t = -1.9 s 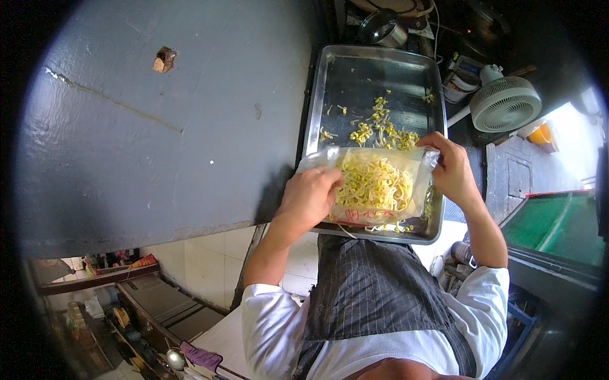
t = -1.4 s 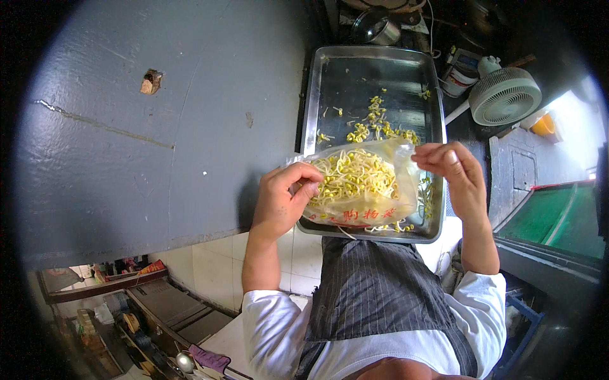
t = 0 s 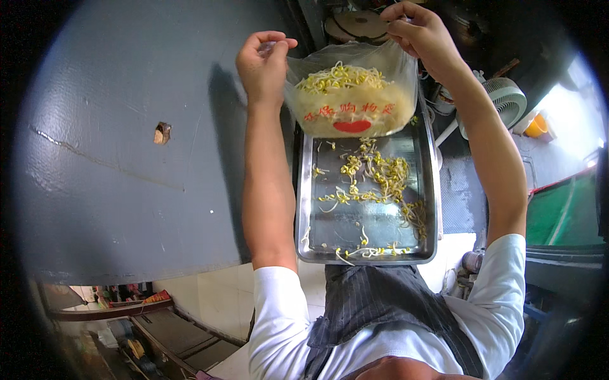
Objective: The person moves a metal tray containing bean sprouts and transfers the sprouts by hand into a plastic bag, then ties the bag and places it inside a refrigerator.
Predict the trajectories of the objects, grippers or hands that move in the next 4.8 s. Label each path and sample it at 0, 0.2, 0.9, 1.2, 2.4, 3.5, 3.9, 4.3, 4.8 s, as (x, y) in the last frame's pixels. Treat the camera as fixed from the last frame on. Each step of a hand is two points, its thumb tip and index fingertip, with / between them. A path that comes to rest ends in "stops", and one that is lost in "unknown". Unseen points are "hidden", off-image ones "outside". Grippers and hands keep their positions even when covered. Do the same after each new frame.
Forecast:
large handful of bean sprouts: (383, 177) (383, 177) (383, 177) (376, 184) (387, 226) (361, 233) (372, 237) (374, 235) (370, 231)
left hand: (284, 42)/(283, 38) (303, 61)/(304, 56) (372, 146)/(371, 132) (353, 159)/(355, 147) (410, 229)/(421, 217) (334, 183)/(332, 168) (365, 243)/(369, 221) (373, 261)/(390, 242) (374, 237)/(377, 228)
right hand: (385, 26)/(382, 18) (379, 47)/(375, 43) (404, 119)/(406, 111) (388, 157)/(384, 149) (441, 204)/(434, 197) (432, 210)/(433, 200) (432, 209)/(433, 199) (430, 211)/(433, 199) (430, 156)/(437, 139)

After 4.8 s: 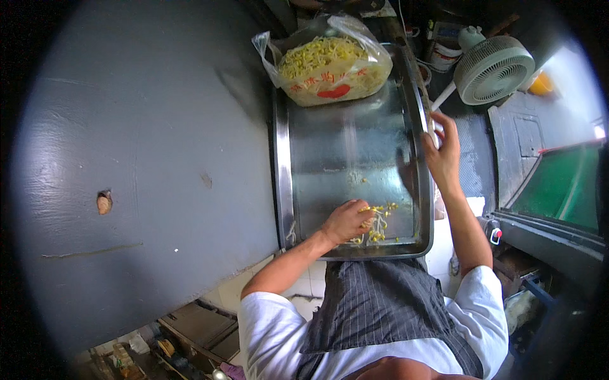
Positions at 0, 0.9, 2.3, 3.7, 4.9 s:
plastic bag of bean sprouts: (329, 66) (350, 69) (332, 99) stops
small handful of bean sprouts: hidden (349, 228) (349, 228) (351, 235) (314, 15)
left hand: (368, 226)/(370, 216) (368, 43)/(366, 40) (359, 187)/(366, 173) (341, 234)/(343, 215) (319, 13)/(316, 18)
right hand: (425, 135)/(433, 115) (379, 29)/(377, 1) (430, 203)/(429, 189) (432, 203)/(430, 190) (426, 203)/(427, 192)

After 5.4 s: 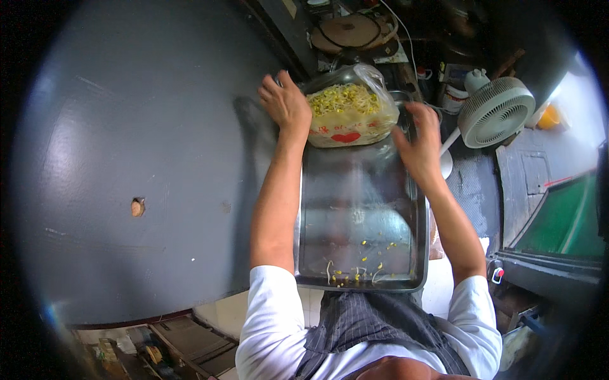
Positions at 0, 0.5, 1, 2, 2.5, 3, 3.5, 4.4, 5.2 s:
plastic bag of bean sprouts: (348, 112) (317, 126) (295, 239) (298, 255) (317, 265) (329, 256) (331, 243) (341, 249) (331, 247)
left hand: (291, 84)/(284, 75) (254, 83)/(264, 96) (297, 169)/(302, 171) (347, 230)/(348, 218) (336, 225)/(336, 227) (330, 230)/(323, 236) (325, 261)/(317, 264) (343, 222)/(339, 218) (342, 217)/(339, 220)
right hand: (397, 130)/(409, 107) (356, 47)/(358, 56) (328, 164)/(333, 170) (330, 240)/(324, 233) (346, 238)/(341, 226) (340, 207)/(344, 213) (362, 188)/(361, 194) (345, 186)/(343, 196) (356, 232)/(353, 225)

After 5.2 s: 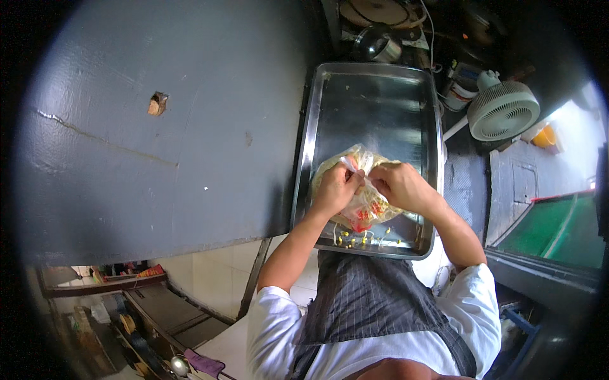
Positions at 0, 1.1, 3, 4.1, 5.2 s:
plastic bag of bean sprouts: (362, 192) (367, 188) (204, 235) (163, 291) (187, 339)
steel refrigerator door: hidden hidden (189, 345) (195, 335) (228, 330)
left hand: (362, 172)/(359, 175) (354, 186)/(357, 177) (203, 258)/(205, 258) (180, 303)/(184, 304) (184, 333)/(195, 334)
right hand: (377, 186)/(374, 179) (366, 171)/(358, 166) (197, 219)/(198, 218) (155, 284)/(155, 283) (178, 335)/(179, 337)

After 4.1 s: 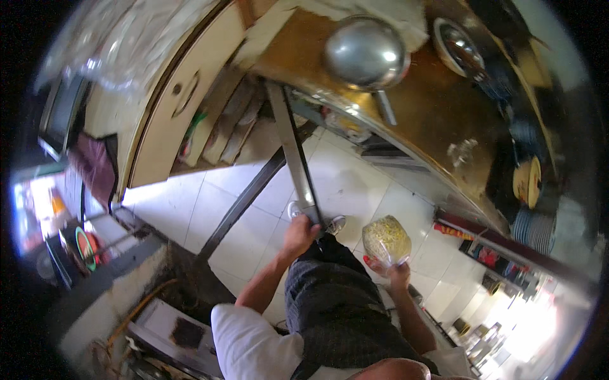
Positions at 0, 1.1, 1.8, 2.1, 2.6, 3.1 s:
plastic bag of bean sprouts: (386, 242) (366, 125) hidden hidden hidden hidden
steel refrigerator door: (293, 152) (233, 154) (233, 154) (233, 154) (233, 154) (240, 162)
left hand: (317, 227)/(309, 222) (367, 144)/(352, 133) (379, 103)/(365, 97) (379, 97)/(368, 91) (369, 95)/(364, 90) (231, 197)/(211, 196)
right hand: (392, 262)/(392, 264) (378, 143)/(378, 137) (383, 141)/(390, 127) (381, 177)/(383, 169) (376, 194)/(375, 189) (381, 213)/(381, 210)

